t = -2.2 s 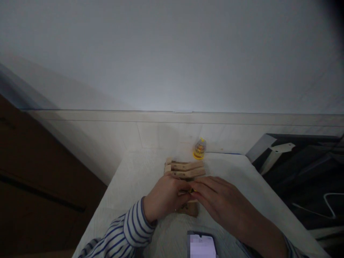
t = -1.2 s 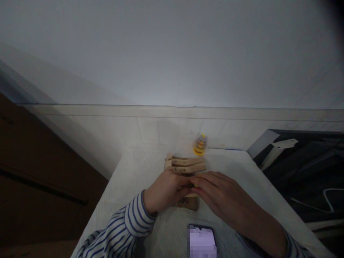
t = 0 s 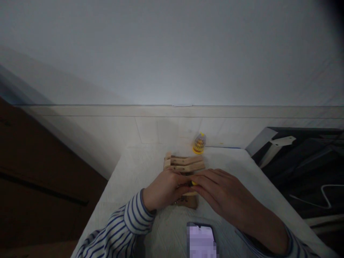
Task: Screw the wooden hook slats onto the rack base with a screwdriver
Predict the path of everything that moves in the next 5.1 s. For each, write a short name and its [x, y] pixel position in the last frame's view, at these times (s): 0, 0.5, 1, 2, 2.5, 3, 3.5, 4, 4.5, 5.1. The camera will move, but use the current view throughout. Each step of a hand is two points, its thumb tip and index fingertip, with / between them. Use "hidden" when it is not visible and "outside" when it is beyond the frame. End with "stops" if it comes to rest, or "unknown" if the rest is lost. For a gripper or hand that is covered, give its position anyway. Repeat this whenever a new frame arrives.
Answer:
left hand: [200, 191]/[204, 187] [198, 192]/[200, 188] [199, 191]/[202, 189] [198, 191]/[197, 191] [198, 191]/[202, 189] [196, 190]/[192, 192] [198, 191]/[204, 188] [197, 189]/[200, 188] [198, 191]/[202, 185] [165, 194]/[174, 179]

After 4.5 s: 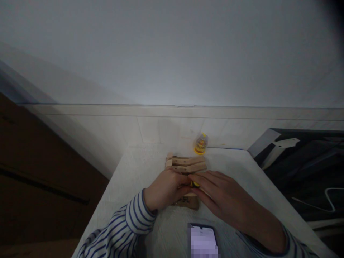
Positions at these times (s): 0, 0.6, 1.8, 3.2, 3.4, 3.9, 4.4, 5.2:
left hand: [200, 193]/[203, 186] [167, 194]/[176, 180] [197, 190]/[198, 185] [198, 189]/[200, 186] [198, 188]/[198, 189] [197, 188]/[200, 187] [198, 190]/[200, 185] [200, 188]/[203, 186]
right hand: [196, 189]/[188, 181] [199, 183]/[189, 180] [198, 184]/[190, 180] [196, 182]/[189, 178] [199, 182]/[188, 178] [195, 183]/[188, 182] stops

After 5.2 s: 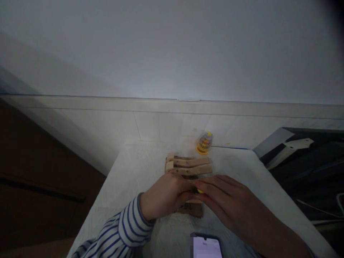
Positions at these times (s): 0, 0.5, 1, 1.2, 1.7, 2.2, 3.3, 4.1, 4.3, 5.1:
left hand: [207, 200]/[210, 195] [206, 201]/[208, 195] [207, 202]/[212, 195] [208, 203]/[212, 195] [206, 202]/[206, 197] [208, 203]/[213, 195] [203, 199]/[206, 198] [204, 200]/[202, 197] [205, 201]/[204, 196] [203, 199]/[205, 199]

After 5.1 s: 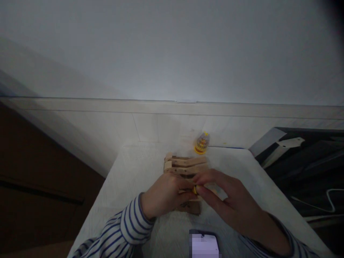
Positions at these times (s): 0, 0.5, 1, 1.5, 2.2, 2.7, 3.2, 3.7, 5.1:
left hand: [201, 196]/[202, 196] [198, 198]/[197, 199] [199, 198]/[199, 200] [200, 198]/[197, 200] [199, 197]/[205, 193] [198, 194]/[201, 196] [201, 198]/[207, 190] [200, 196]/[205, 194] [203, 198]/[205, 193]
right hand: [199, 190]/[194, 186] [193, 171]/[193, 181] [189, 167]/[187, 172] [192, 171]/[189, 175] [204, 193]/[190, 186] [203, 192]/[193, 187] [201, 194]/[193, 188] [201, 193]/[188, 185] [203, 194]/[192, 189]

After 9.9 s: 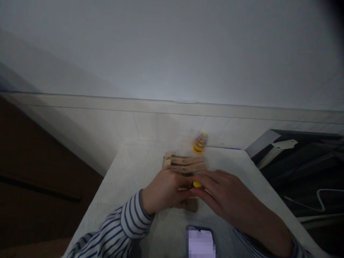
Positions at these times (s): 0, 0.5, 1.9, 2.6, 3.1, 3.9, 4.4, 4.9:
right hand: [193, 190]/[193, 185] [200, 192]/[188, 184] [197, 192]/[188, 184] [196, 193]/[194, 190] [196, 196]/[189, 187] [196, 193]/[191, 188] stops

